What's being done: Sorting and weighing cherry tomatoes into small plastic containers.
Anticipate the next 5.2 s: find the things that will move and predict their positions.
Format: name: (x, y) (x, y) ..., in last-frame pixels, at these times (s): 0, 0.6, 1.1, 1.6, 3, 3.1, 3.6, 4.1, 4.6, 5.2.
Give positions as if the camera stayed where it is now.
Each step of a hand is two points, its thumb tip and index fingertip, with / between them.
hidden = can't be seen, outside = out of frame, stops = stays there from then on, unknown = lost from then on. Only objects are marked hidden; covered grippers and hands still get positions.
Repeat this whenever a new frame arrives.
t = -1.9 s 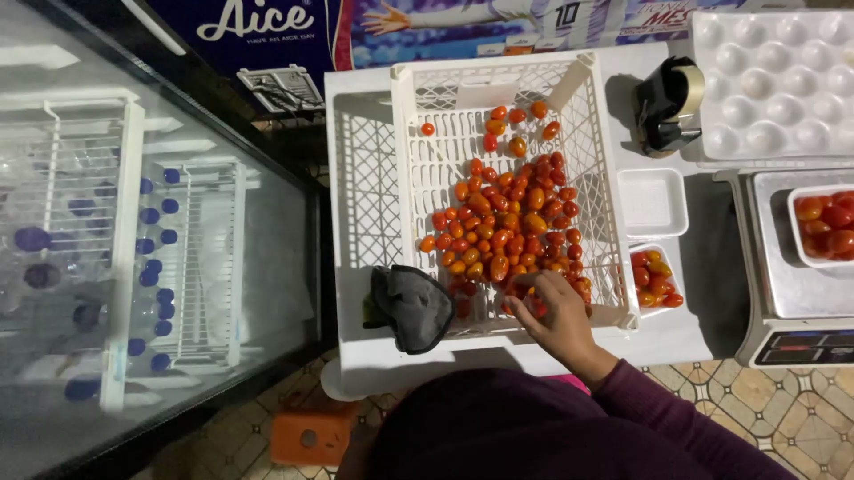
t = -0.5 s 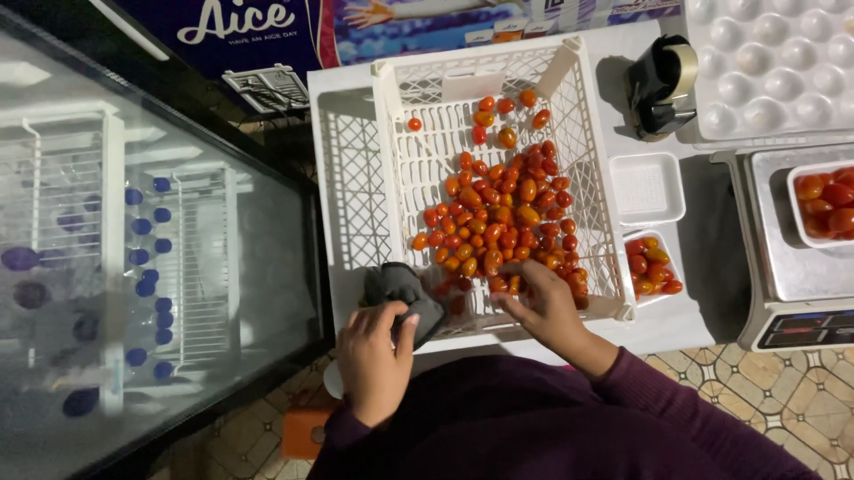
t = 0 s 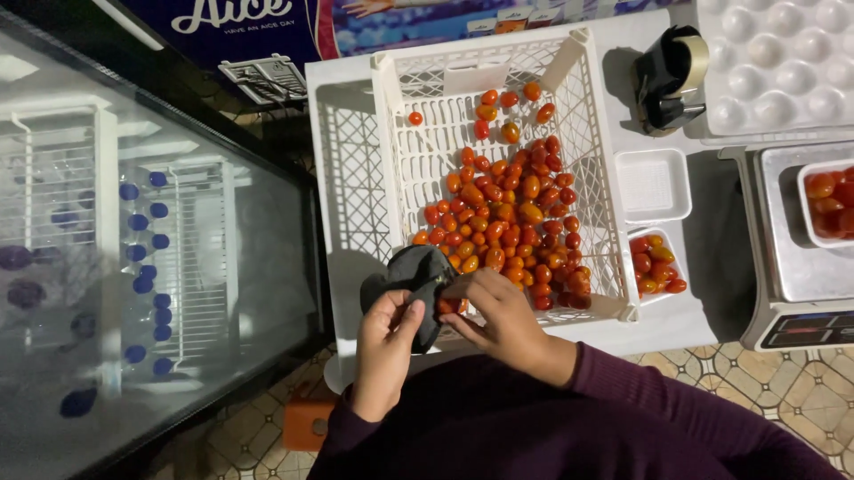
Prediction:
dark grey cloth with yellow-green lining: (414, 287) (396, 276) (398, 274) (394, 283) (378, 291) stops
red cherry tomato: (448, 305) (494, 258) (439, 277) (431, 281) (575, 236) (580, 241) (565, 240) (552, 189) (523, 109) (523, 109)
left hand: (419, 303)/(425, 302) (390, 299)/(382, 284) (412, 314)/(396, 304) (408, 326)/(385, 333) (364, 391)/(361, 393) (373, 385)/(368, 384) (374, 400)/(355, 366) (471, 314)/(445, 281) (486, 299)/(467, 266) (486, 296)/(466, 281)
right hand: (440, 316)/(446, 296) (506, 274)/(492, 253) (444, 290)/(440, 272) (436, 269)/(426, 271) (570, 242)/(573, 228) (577, 248)/(581, 233) (560, 252)/(561, 232) (538, 198)/(538, 181) (530, 167)/(528, 154) (562, 287)/(554, 282)

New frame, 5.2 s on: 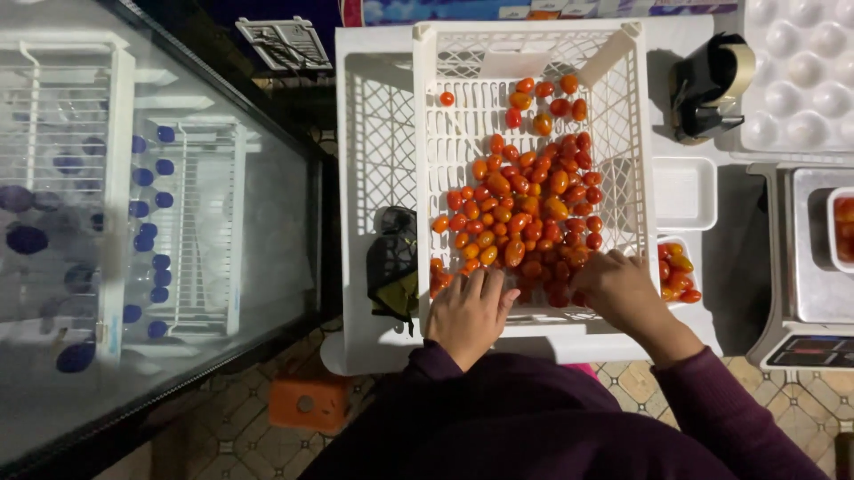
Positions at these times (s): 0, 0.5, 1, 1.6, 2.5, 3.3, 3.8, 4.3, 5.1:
dark grey cloth with yellow-green lining: (394, 280) (394, 280) (394, 280) (394, 280) (394, 280) (394, 280) (389, 259) (379, 260) (434, 281)
oval orange-red cherry tomato: hidden hidden hidden (567, 273) (589, 280) (566, 281) (570, 286) outside (509, 297)
left hand: (519, 295)/(495, 278) (517, 294)/(491, 287) (515, 297)/(488, 295) (509, 295)/(482, 291) (513, 294)/(485, 289) (380, 282)/(384, 279) (379, 267)/(387, 275) (357, 281)/(348, 276) (489, 305)/(477, 316)
right hand: (584, 292)/(576, 287) (551, 286)/(556, 293) (569, 288)/(563, 290) (563, 289)/(560, 265) (569, 288)/(574, 262) (556, 292)/(564, 267) (552, 286)/(561, 263) outside (505, 311)/(502, 287)

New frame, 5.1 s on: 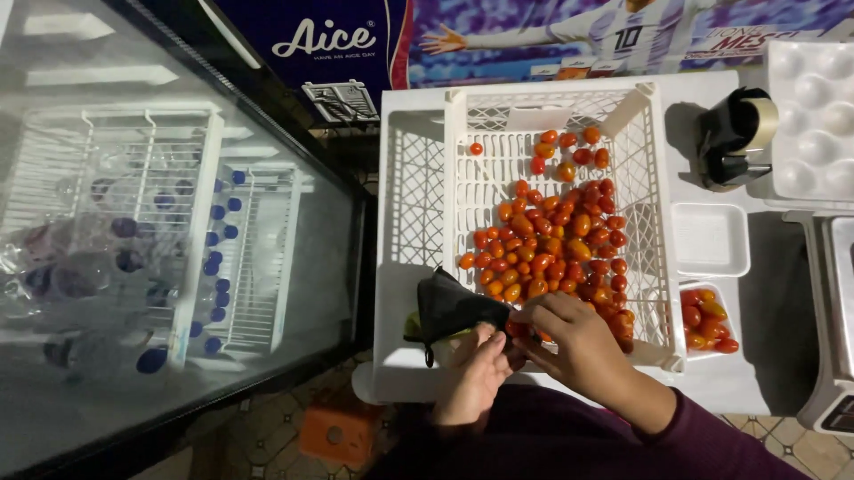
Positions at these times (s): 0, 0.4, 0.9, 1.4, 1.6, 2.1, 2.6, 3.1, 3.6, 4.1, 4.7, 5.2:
dark grey cloth with yellow-green lining: (451, 311) (451, 310) (455, 308) (454, 313) (459, 311) (454, 306) (454, 308) (452, 299) (455, 308) (462, 298) (423, 282) (401, 280)
oval orange-red cherry tomato: (519, 328) (517, 338) (526, 331) (508, 345) (503, 337) (510, 337) (520, 328) (518, 329) (523, 330) (588, 313) (617, 295) (576, 245)
left hand: (502, 335)/(490, 346) (505, 331)/(503, 330) (509, 327)/(511, 328) (508, 336)/(495, 330) (505, 331)/(511, 334) (510, 333)/(510, 339) (509, 325)/(511, 324) (509, 326)/(500, 346) (515, 336)/(512, 344) (460, 309)/(459, 319) (459, 298)/(427, 273) (480, 293)/(455, 263)
right hand: (515, 342)/(513, 319) (516, 342)/(501, 324) (535, 333)/(529, 322) (505, 366)/(519, 336) (534, 316)/(528, 336) (526, 328)/(516, 320) (527, 337)/(525, 314) (520, 343)/(530, 328) (534, 331)/(541, 329) (607, 325)/(609, 299) (647, 272)/(619, 304) (573, 220)/(565, 232)

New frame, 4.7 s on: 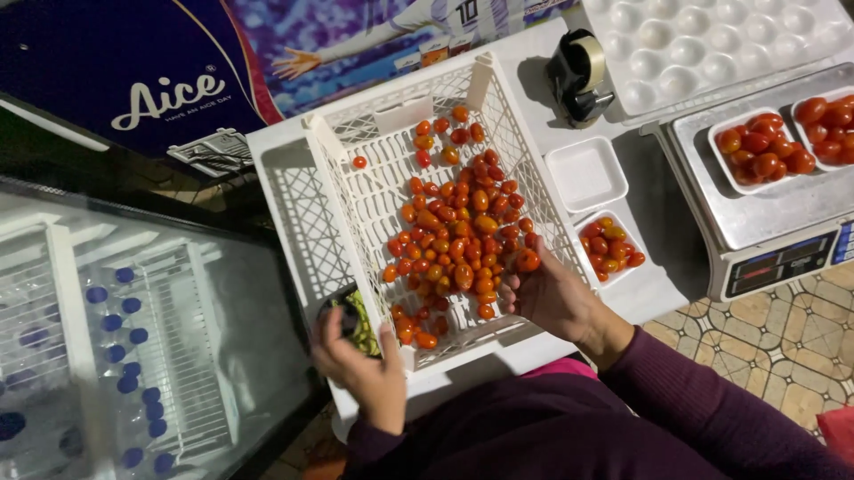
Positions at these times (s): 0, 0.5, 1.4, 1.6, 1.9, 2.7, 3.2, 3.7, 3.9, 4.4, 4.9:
dark grey cloth with yellow-green lining: (350, 317) (331, 324) stops
oval orange-red cherry tomato: (527, 261) (479, 227) (406, 175) stops
left hand: (382, 325)/(340, 313) (403, 309)/(368, 290) (404, 315)/(364, 294) stops
right hand: (537, 236)/(525, 273) (465, 207)/(462, 220) (520, 261)/(517, 248) (525, 274)/(519, 260) (493, 298)/(486, 278) (520, 253)/(510, 225) (483, 290)/(469, 279) (588, 200)/(581, 187) (551, 252)/(536, 230) (443, 306)/(444, 300) (511, 291)/(495, 272)

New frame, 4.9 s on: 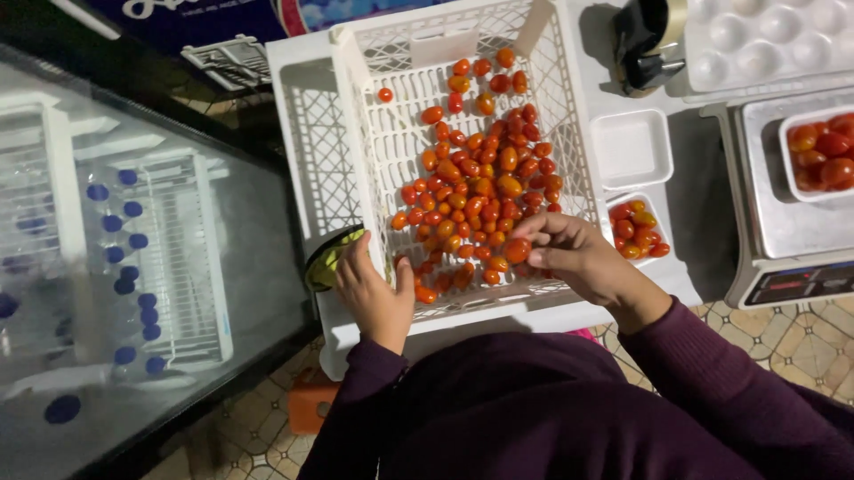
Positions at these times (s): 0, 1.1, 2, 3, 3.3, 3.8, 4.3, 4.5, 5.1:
left hand: (403, 264)/(366, 235) (407, 261)/(371, 231) (635, 252)/(592, 229) (623, 289)/(608, 288) (620, 274)/(619, 270) (619, 255)/(608, 251) (785, 206)/(772, 186) (785, 190)/(767, 169) (846, 185)/(830, 161)
right hand: (527, 257)/(513, 235) (596, 336)/(587, 323) (838, 267)/(826, 256) outside outside outside outside outside outside

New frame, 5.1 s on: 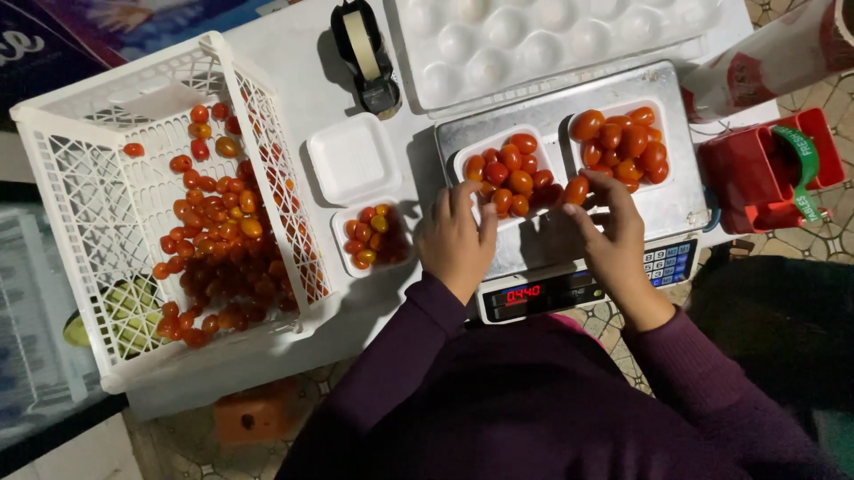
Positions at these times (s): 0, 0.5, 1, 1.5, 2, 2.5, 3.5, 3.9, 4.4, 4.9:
plump orange-red cherry tomato: (575, 191) (587, 218) (553, 234) (550, 237) (552, 149) (565, 171) (565, 204) (571, 219) (523, 265) (518, 272)
plump orange-red cherry tomato: hidden (492, 204) (483, 256) (457, 265) (452, 277) (436, 277) (342, 220) hidden hidden hidden
left hand: (493, 209)/(476, 187) (487, 217)/(487, 183) (485, 267)/(484, 230) (445, 266)/(460, 246) (445, 279)/(455, 261) (432, 278)/(436, 263) (344, 223)/(335, 212) (341, 198)/(320, 188) (342, 181)/(323, 174) (317, 184)/(310, 177)
right hand: (566, 205)/(581, 171) (590, 238)/(571, 199) (560, 252)/(542, 212) (554, 252)/(547, 217) (552, 167)/(548, 134) (567, 191)/(564, 160) (567, 217)/(568, 199) (572, 233)/(571, 213) (531, 274)/(521, 261) (530, 282)/(509, 264)

